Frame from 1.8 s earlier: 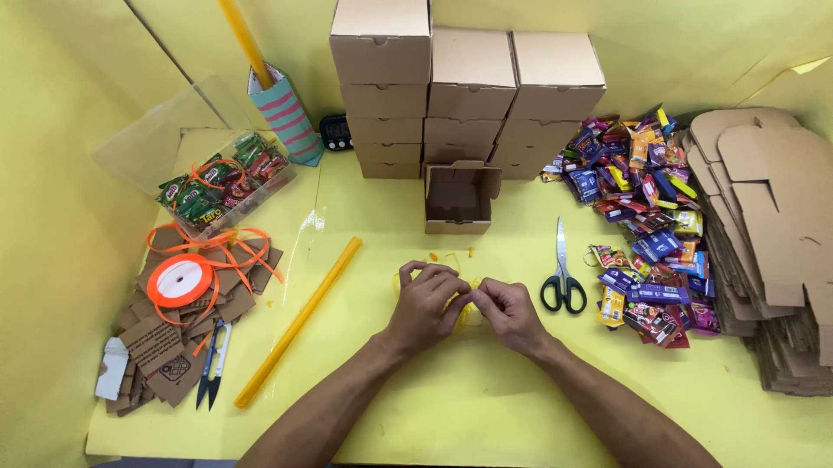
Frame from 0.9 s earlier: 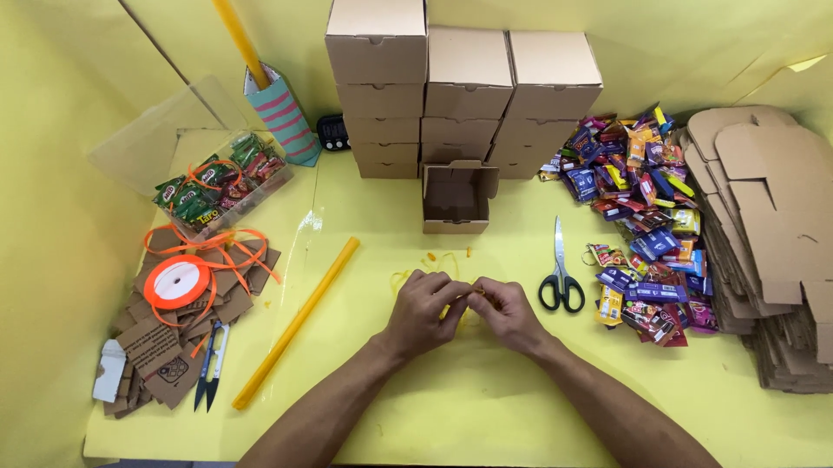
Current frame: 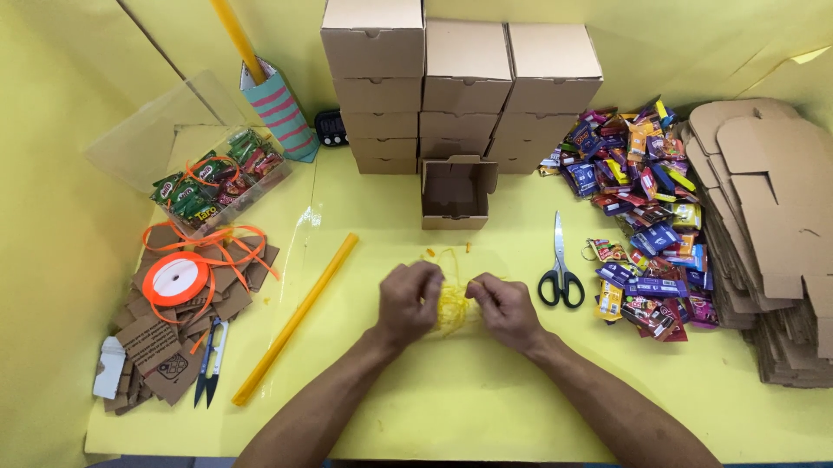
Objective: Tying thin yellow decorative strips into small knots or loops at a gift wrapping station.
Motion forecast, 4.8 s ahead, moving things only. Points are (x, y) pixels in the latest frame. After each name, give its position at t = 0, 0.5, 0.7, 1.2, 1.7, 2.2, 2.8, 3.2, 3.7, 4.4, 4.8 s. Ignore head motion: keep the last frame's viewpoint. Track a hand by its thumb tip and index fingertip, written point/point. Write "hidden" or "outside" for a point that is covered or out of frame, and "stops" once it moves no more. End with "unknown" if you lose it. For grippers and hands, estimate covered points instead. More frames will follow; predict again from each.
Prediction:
left hand: (442, 277)/(443, 282) (465, 284)/(463, 248) (475, 298)/(475, 279) (422, 256)/(424, 257) (464, 284)/(459, 291) (425, 263)/(433, 253) (467, 292)/(458, 299) (436, 264)/(433, 247) (468, 288)/(461, 293) (472, 292)/(471, 270) (459, 282)/(457, 288)
right hand: (468, 284)/(465, 298) (472, 284)/(471, 302) (474, 285)/(475, 312) (473, 284)/(475, 303) stops

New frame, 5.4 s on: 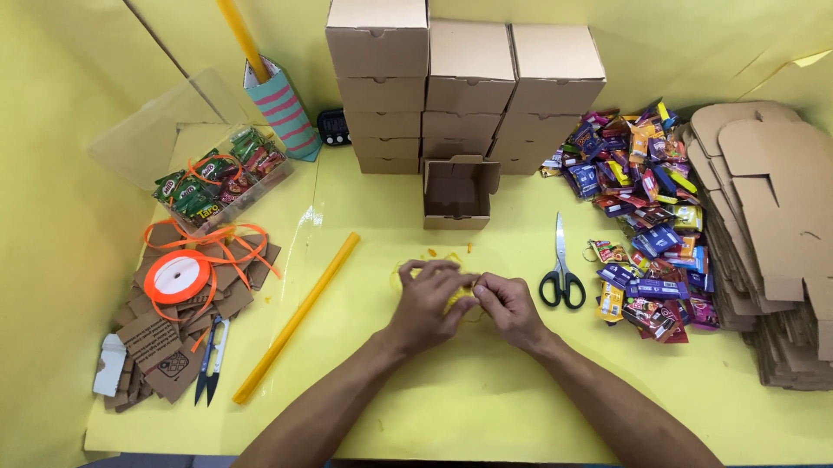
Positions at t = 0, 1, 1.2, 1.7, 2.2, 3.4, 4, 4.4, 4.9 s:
left hand: (476, 298)/(476, 280) (475, 295)/(470, 288) (464, 285)/(458, 293) (472, 294)/(472, 292) (467, 287)/(462, 261) (464, 284)/(467, 284) (457, 277)/(459, 276) (464, 284)/(467, 287) (458, 278)/(460, 279)
right hand: (476, 286)/(478, 307) (476, 286)/(479, 306) (487, 275)/(485, 298) (478, 285)/(480, 307) (517, 256)/(511, 279) (470, 285)/(465, 282) (498, 263)/(487, 267) (464, 290)/(462, 291) (498, 262)/(486, 277)

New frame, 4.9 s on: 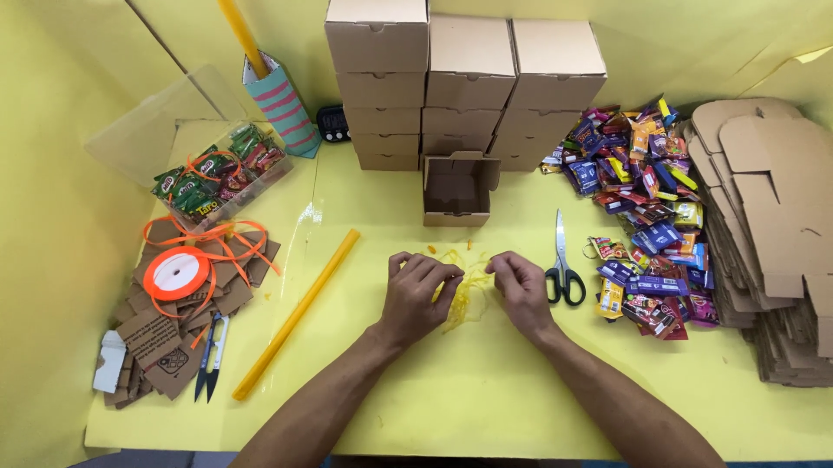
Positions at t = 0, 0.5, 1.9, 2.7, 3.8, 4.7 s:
left hand: (458, 275)/(460, 276) (465, 283)/(470, 283) (459, 274)/(457, 279) (438, 260)/(443, 259) (466, 281)/(458, 263) (444, 267)/(440, 239)
right hand: (497, 259)/(486, 274) (470, 282)/(467, 293) (503, 257)/(493, 274) (509, 251)/(506, 280) (495, 257)/(491, 284) (492, 264)/(486, 287)

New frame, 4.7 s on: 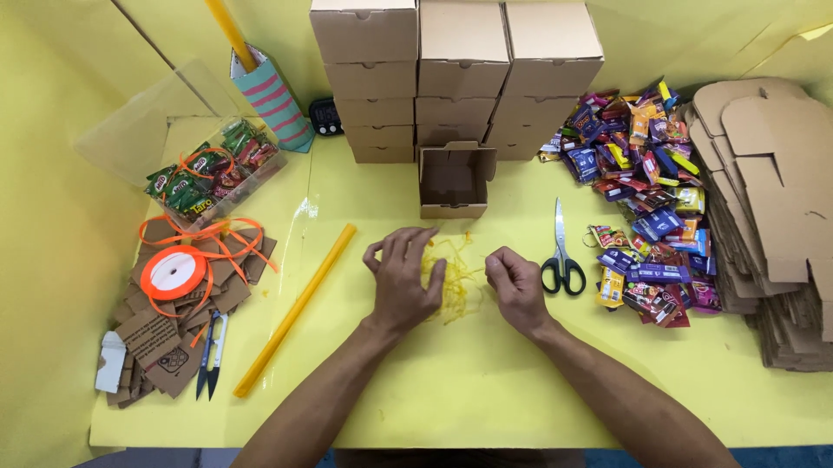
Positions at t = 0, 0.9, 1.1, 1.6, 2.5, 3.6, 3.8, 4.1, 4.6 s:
left hand: (441, 260)/(436, 232) (433, 252)/(433, 232) (468, 278)/(464, 241) (453, 266)/(451, 271) (460, 271)/(459, 275) (432, 254)/(437, 257) (435, 257)/(436, 231) (471, 279)/(466, 279) (437, 258)/(438, 250)
right hand: (490, 257)/(485, 279) (489, 255)/(484, 278) (476, 266)/(476, 284) (477, 269)/(477, 287) (472, 271)/(475, 292) (502, 250)/(499, 275) (504, 247)/(498, 273) (475, 272)/(480, 295) (524, 241)/(517, 268)

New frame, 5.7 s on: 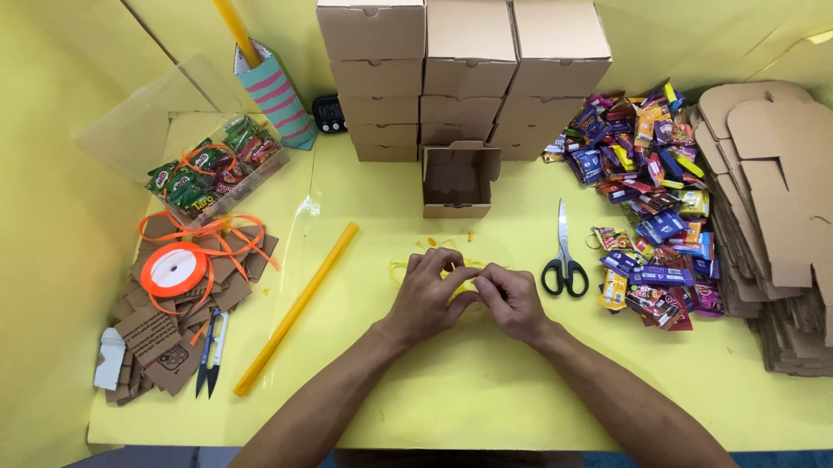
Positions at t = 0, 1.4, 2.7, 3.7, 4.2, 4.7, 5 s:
small rolled yellow strip: (470, 237) (470, 237) (470, 237) (471, 268) stops
left hand: (478, 291)/(476, 273) (436, 256)/(440, 264) (440, 261)/(442, 255) (470, 271)/(469, 260) (462, 265)/(459, 267) (467, 271)/(465, 266) (467, 271)/(466, 269)
right hand: (476, 276)/(480, 297) (511, 250)/(510, 274) (486, 249)/(476, 231) (476, 263)/(467, 267) stops

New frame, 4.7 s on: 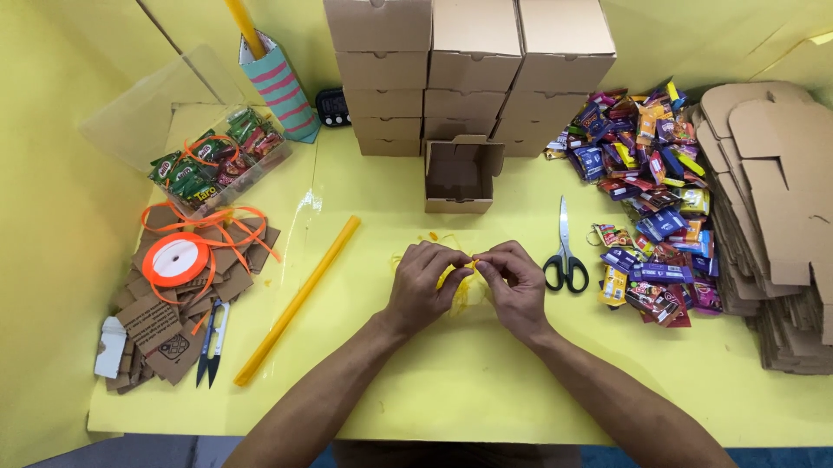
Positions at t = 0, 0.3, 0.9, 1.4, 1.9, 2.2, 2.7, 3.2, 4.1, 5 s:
small rolled yellow strip: (471, 263) (472, 266) (472, 268) (467, 269) (469, 276) (472, 275) (475, 274) (471, 273) stops
left hand: (469, 266)/(467, 261) (469, 266)/(468, 264) (469, 267)/(467, 271) (465, 269)/(463, 273) (468, 270)/(464, 274) (462, 274)/(462, 277) (461, 276)/(460, 278) (454, 272)/(453, 276) (465, 271)/(460, 277) (476, 284)/(469, 278)
right hand: (479, 260)/(474, 255) (478, 261)/(473, 258) (477, 265)/(470, 262) (488, 272)/(472, 243) (471, 274)/(465, 282) (481, 280)/(480, 295) (488, 276)/(489, 295) (483, 272)/(488, 294) (471, 277)/(468, 287) (479, 273)/(479, 295)

